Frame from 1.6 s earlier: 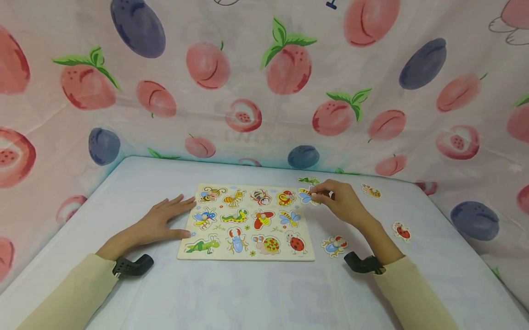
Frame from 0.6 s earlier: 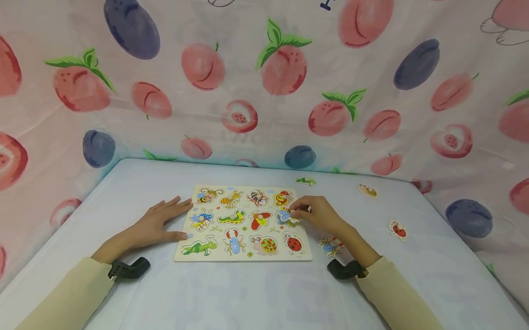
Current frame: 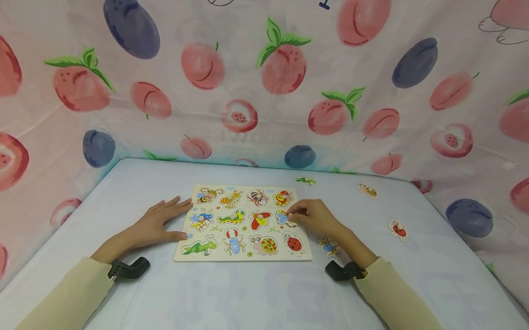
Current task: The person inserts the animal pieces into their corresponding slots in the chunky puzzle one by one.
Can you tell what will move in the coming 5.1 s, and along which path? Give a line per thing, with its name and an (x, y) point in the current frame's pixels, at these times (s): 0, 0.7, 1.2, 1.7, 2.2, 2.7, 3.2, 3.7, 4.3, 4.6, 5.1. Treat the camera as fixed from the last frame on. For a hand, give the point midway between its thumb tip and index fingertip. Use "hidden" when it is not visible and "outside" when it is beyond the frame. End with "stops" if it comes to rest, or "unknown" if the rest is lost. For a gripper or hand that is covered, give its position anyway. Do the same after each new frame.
right hand: (290, 216) (289, 217) (288, 217) (288, 218) (289, 218) (288, 219) (299, 204) (313, 191) (311, 175) (308, 174) (307, 179)

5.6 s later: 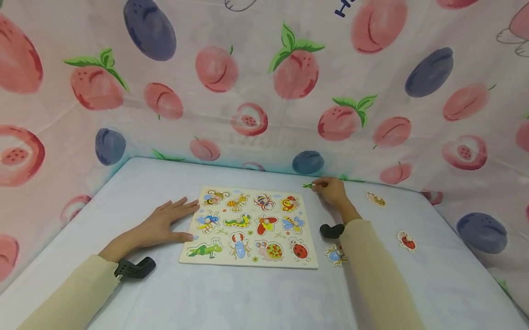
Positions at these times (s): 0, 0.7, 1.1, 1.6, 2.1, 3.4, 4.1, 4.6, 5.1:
green grasshopper puzzle piece: (312, 186) (312, 185) (312, 184) (310, 184) (302, 177) (266, 190) (243, 202) (221, 219) (208, 240)
right hand: (314, 185) (314, 184) (314, 184) (313, 183) (303, 178) (268, 189) (247, 203) (227, 219) (214, 237)

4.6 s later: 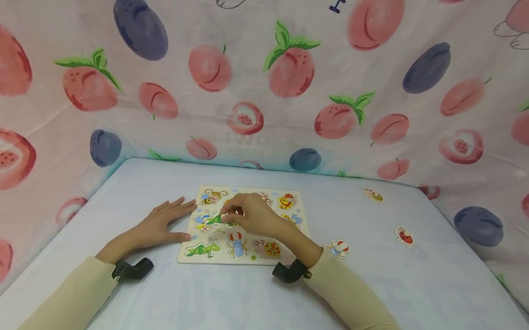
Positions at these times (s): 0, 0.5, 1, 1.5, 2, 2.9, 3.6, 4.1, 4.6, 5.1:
green grasshopper puzzle piece: (217, 220) (204, 240) (202, 247) stops
right hand: (223, 219) (211, 238) (209, 245) (206, 248) (204, 250) (203, 250) (206, 251) (211, 246) stops

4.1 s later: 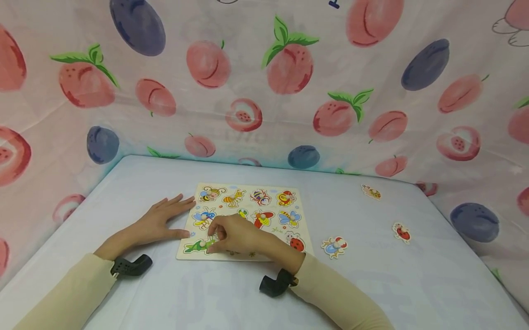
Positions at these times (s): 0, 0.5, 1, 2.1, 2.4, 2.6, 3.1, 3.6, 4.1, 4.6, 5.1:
right hand: (210, 243) (211, 244) (210, 245) (277, 217) (304, 215) (313, 221) (334, 235) (335, 244) (335, 246) (332, 243) (329, 240)

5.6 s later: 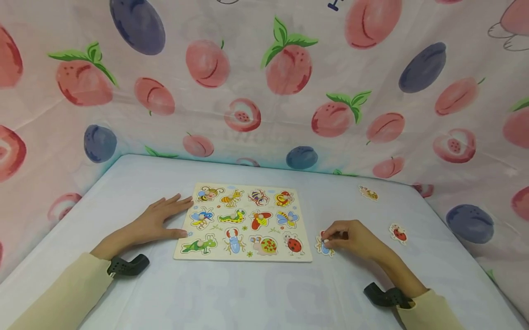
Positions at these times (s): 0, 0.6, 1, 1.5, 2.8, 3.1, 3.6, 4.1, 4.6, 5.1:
blue and red stag beetle puzzle piece: (325, 244) (324, 242) (325, 239) (314, 232) (263, 231) (254, 232) (237, 236) (234, 241) stops
right hand: (325, 242) (325, 240) (324, 237) (313, 230) (262, 230) (253, 232) (236, 235) (231, 239) stops

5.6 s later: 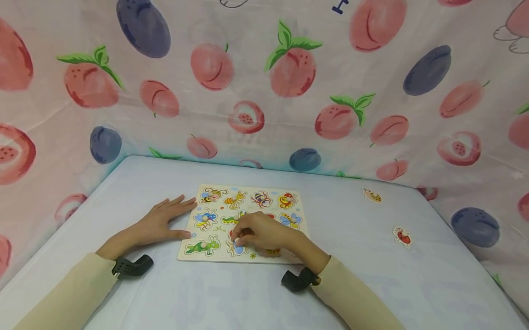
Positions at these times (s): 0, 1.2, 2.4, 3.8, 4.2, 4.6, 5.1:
right hand: (236, 244) (237, 246) (295, 184) (368, 182) (373, 189) (377, 192) (368, 193)

